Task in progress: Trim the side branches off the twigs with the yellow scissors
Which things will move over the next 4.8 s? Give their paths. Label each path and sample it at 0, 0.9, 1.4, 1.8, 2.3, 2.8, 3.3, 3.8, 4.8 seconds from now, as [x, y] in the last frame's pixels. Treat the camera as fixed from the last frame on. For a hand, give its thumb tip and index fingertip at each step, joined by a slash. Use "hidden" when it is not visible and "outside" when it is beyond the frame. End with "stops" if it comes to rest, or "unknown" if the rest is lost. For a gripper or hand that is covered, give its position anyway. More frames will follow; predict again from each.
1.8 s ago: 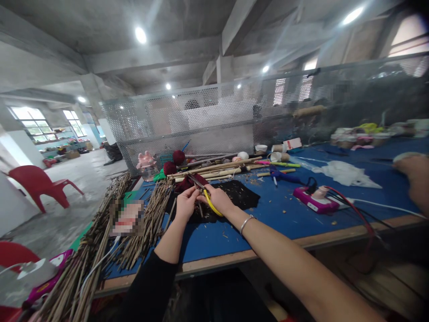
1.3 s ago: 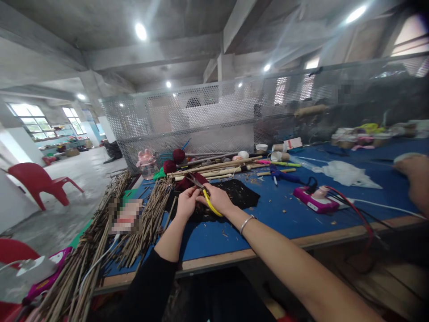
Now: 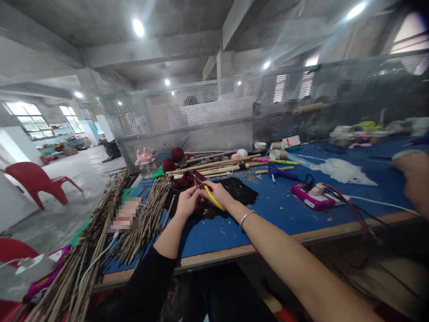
left hand: [202, 190]/[203, 185] [200, 189]/[203, 189] [203, 190]/[206, 195] [201, 189]/[205, 191] [199, 189]/[202, 189] [202, 190]/[204, 190] [201, 190]/[202, 185] stops

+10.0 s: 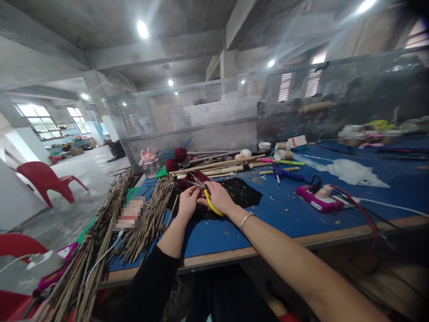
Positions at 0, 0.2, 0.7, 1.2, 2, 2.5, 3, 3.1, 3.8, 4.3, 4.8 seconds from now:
yellow-handled scissors: [206, 194] [207, 194] [206, 194] [208, 194] [227, 187] [241, 183] [239, 186] [239, 187] [230, 178] [228, 176] [214, 181]
thin brown twig: [200, 189] [200, 189] [198, 188] [197, 187] [191, 175] [197, 176] [202, 177] [200, 182] [204, 178] [208, 181] [203, 177]
left hand: [201, 188]/[203, 186] [201, 188]/[203, 185] [200, 187]/[202, 187] [198, 187]/[199, 185] [193, 176]/[192, 183] [203, 181]/[202, 181] [199, 186]/[201, 185] [196, 190]/[199, 188] [204, 180]/[208, 182] [208, 184]/[212, 186] [203, 178]/[205, 173]
right hand: [198, 200]/[204, 185] [198, 199]/[203, 183] [199, 197]/[204, 190] [200, 196]/[203, 190] [217, 188]/[217, 183] [232, 184]/[232, 178] [230, 186]/[230, 182] [229, 188]/[229, 184] [222, 179]/[225, 172] [218, 177]/[221, 172] [205, 184]/[208, 172]

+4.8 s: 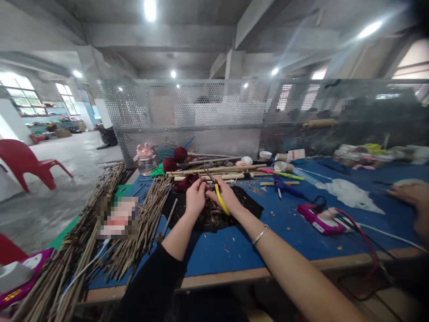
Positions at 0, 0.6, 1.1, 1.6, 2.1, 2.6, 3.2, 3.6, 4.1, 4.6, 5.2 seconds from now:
yellow-handled scissors: [217, 190] [215, 198] [215, 200] [217, 199] [215, 200] [214, 200] [215, 199] [216, 199] [217, 199] [218, 198] [215, 200]
thin brown twig: [205, 183] [208, 190] [207, 192] [206, 190] [207, 192] [207, 192] [209, 193] [210, 193] [209, 192] [206, 190] [208, 193]
left hand: [206, 185]/[207, 180] [209, 193]/[212, 188] [208, 193]/[211, 190] [208, 193]/[210, 188] [209, 193]/[213, 194] [210, 193]/[212, 194] [211, 195]/[212, 192] [212, 196]/[213, 192] [211, 195]/[212, 191] [209, 193]/[210, 189] [210, 195]/[214, 193]
right hand: [207, 193]/[211, 178] [204, 205]/[208, 185] [205, 207]/[208, 193] [209, 201]/[210, 192] [206, 204]/[210, 188] [208, 202]/[210, 193] [207, 203]/[211, 189] [207, 204]/[210, 189] [208, 203]/[210, 193] [209, 201]/[210, 191] [205, 208]/[209, 188]

